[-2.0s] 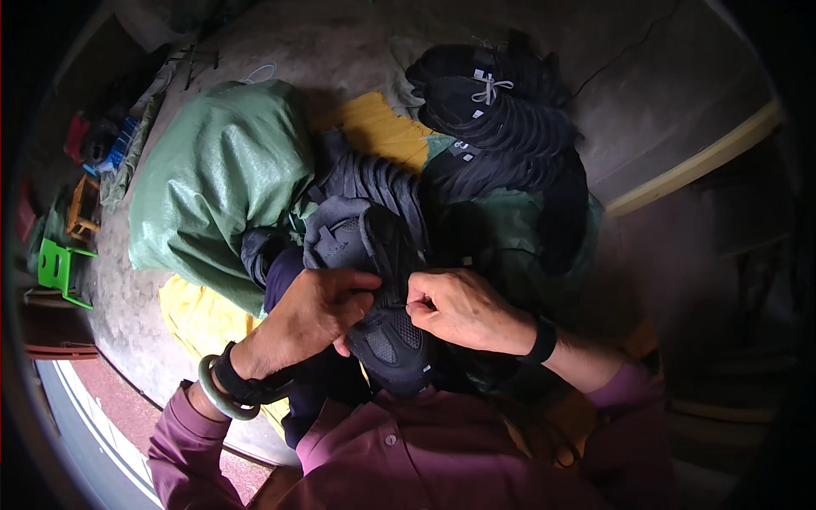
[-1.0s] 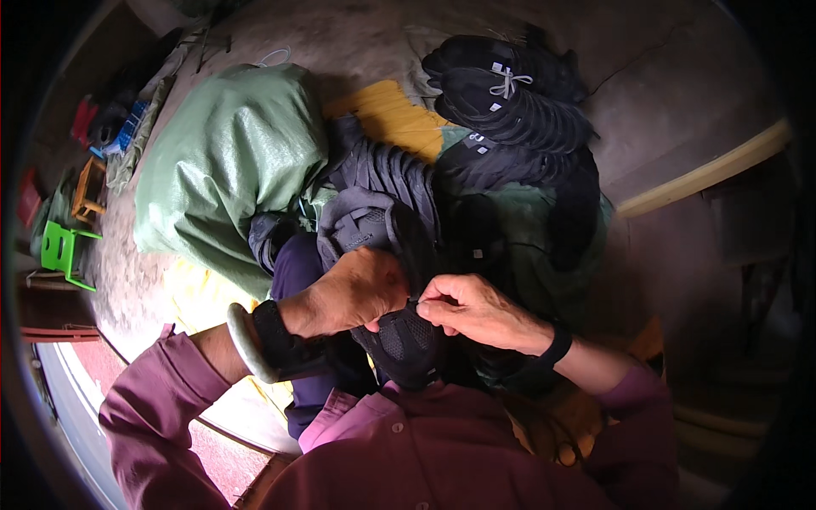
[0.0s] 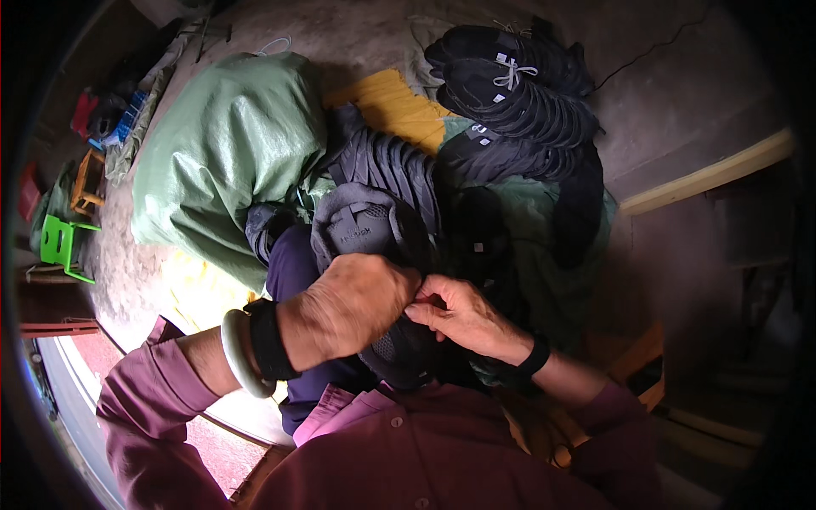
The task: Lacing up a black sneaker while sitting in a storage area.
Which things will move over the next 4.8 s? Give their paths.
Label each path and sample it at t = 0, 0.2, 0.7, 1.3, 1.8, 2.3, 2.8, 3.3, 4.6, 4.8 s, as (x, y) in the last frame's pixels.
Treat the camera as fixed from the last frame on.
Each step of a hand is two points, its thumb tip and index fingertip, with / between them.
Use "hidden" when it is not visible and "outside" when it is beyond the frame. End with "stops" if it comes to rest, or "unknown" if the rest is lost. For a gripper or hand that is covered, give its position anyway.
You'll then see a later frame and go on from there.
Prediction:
black sneaker upper: (381, 283) (383, 283) (379, 282) (385, 277) (386, 276) (386, 276) (384, 275) (382, 274) (375, 276) (368, 271)
black shoelace: (411, 306) (420, 300) (364, 293) (374, 289) (377, 288) (389, 296) (383, 301) (357, 300) (349, 316) (307, 371)
left hand: (394, 303)/(399, 291) (380, 300)/(397, 283) (113, 249)/(113, 251) (335, 298)/(325, 279) (335, 298)/(331, 293) (348, 299)/(349, 299) (329, 298)/(331, 300) (182, 295)/(181, 303) (311, 343)/(311, 345) (300, 379)/(302, 372)
right hand: (408, 311)/(416, 308) (413, 309)/(416, 306) (426, 302)/(424, 298) (448, 303)/(441, 294) (443, 310)/(441, 295) (457, 276)/(451, 267) (454, 267)/(441, 255) (418, 296)/(410, 281) (386, 303)/(365, 291) (332, 327)/(293, 302)

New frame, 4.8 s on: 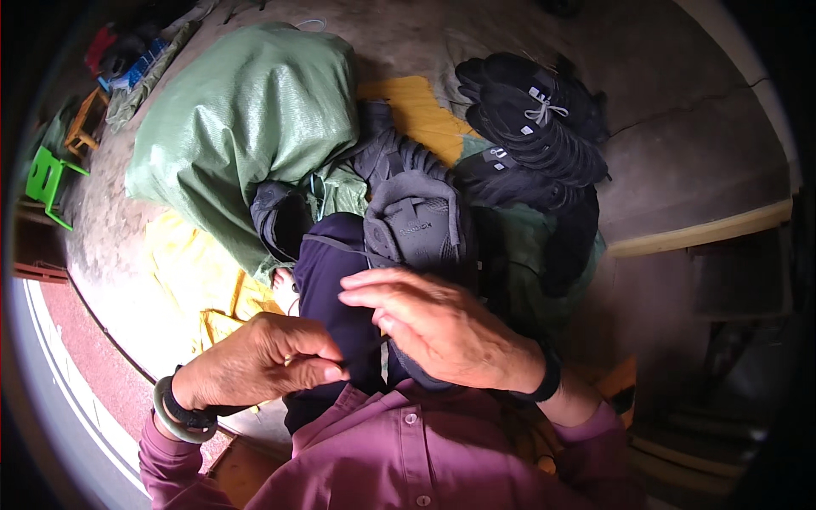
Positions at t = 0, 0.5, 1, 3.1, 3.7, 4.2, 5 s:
black shoelace: (347, 368) (349, 356) (399, 298) (415, 313) (411, 311) stops
left hand: (342, 376)/(337, 369) (348, 422)/(339, 406) (299, 387)/(299, 379) (407, 325)/(402, 327) (412, 328)/(405, 339) (398, 324)/(397, 302) (399, 333)/(398, 307)
right hand: (388, 323)/(351, 293) (361, 361)/(329, 345) (542, 237)/(539, 243) (435, 321)/(433, 306) (430, 316)/(426, 308) (426, 319)/(427, 308) (423, 320)/(420, 303)

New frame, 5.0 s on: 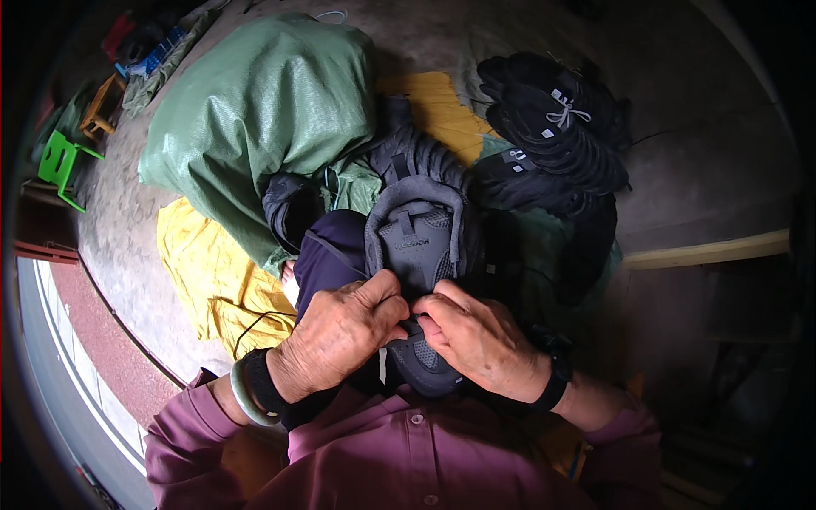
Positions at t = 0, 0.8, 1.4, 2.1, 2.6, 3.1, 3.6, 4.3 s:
black shoelace: (411, 319) (404, 321) (430, 302) (419, 309) (416, 306) (418, 307) (418, 308) (422, 300)
left hand: (402, 340)/(402, 314) (395, 334)/(392, 316) (403, 329)/(411, 300) (392, 341)/(392, 326) (374, 349)/(369, 332) (362, 344)/(357, 315) (373, 345)/(375, 334) (390, 341)/(392, 325)
right hand: (426, 330)/(424, 312) (410, 314)/(420, 308) (583, 151)/(577, 157) (541, 150)/(521, 132) (554, 142)/(542, 138) (555, 146)/(545, 144) (552, 144)/(541, 142) (547, 143)/(537, 142)

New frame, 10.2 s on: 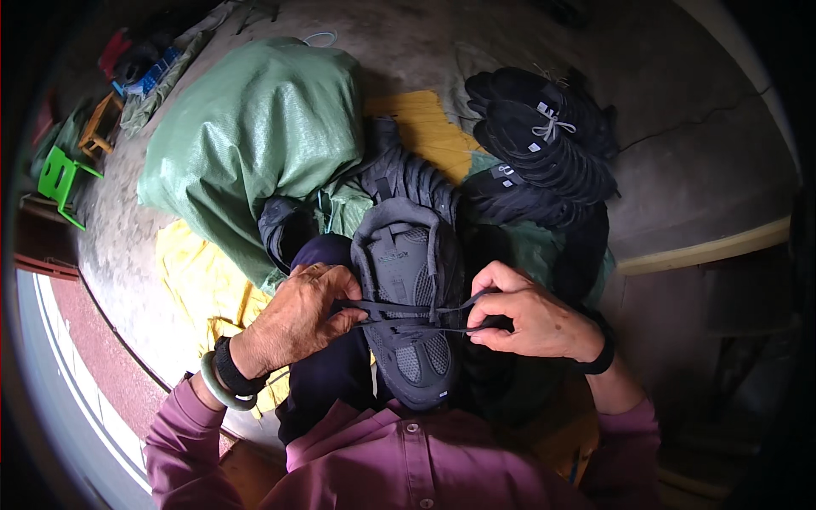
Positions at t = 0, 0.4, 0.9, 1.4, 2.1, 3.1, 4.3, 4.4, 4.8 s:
black sneaker upper: (408, 302) (405, 300) (402, 302) (404, 301) (401, 297) (407, 297) (387, 299) stops
black shoelace: (408, 316) (411, 318) (407, 317) (408, 318) (388, 319) (394, 306) (338, 335) (286, 363) (281, 391)
left hand: (355, 316)/(353, 293) (369, 314)/(364, 309) (370, 313)/(363, 312) (373, 319)/(365, 320) (237, 304)/(231, 308) (220, 229)/(219, 231) (236, 352)/(237, 353) (235, 382)/(235, 377) (267, 450)/(261, 436)
right hand: (476, 341)/(480, 328) (487, 307)/(487, 297) (493, 329)/(482, 327) (478, 297)/(478, 280) (438, 321)/(433, 306) (427, 308)/(422, 300) (343, 296)/(337, 291) (327, 316)/(315, 306) (288, 404)/(255, 379)

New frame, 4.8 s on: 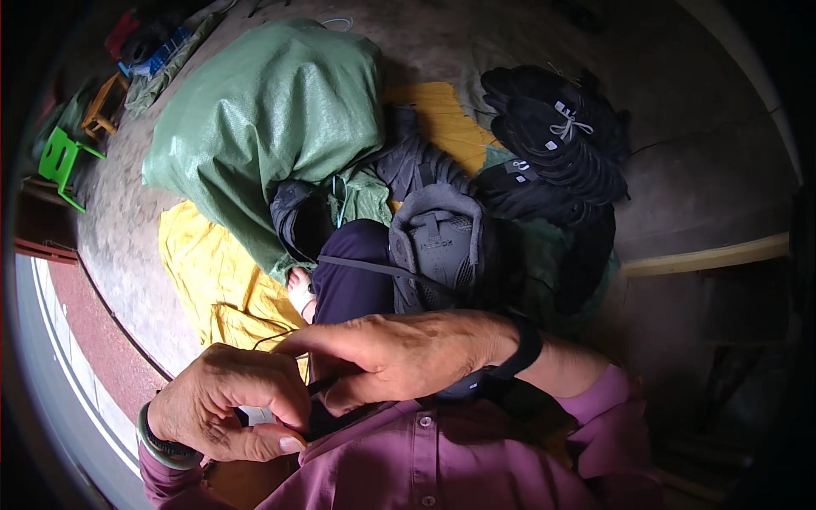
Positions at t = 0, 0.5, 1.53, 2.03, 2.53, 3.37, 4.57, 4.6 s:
black shoelace: (319, 385) (406, 309) (421, 306) (416, 305) (421, 316) (420, 320) (438, 303) (438, 303)
left hand: (305, 451)/(297, 435) (273, 363)/(270, 360) (393, 322)/(400, 309) (403, 314)/(400, 307) (410, 329)/(405, 329) (423, 326)/(404, 324) (380, 323)/(382, 312) (377, 322)/(380, 313)
right hand: (326, 399)/(287, 373) (478, 277)/(479, 274) (450, 298)/(448, 292) (441, 313)/(449, 307) (440, 319)/(445, 311) (431, 312)/(434, 308) (538, 200)/(526, 174) (537, 201)/(523, 175)

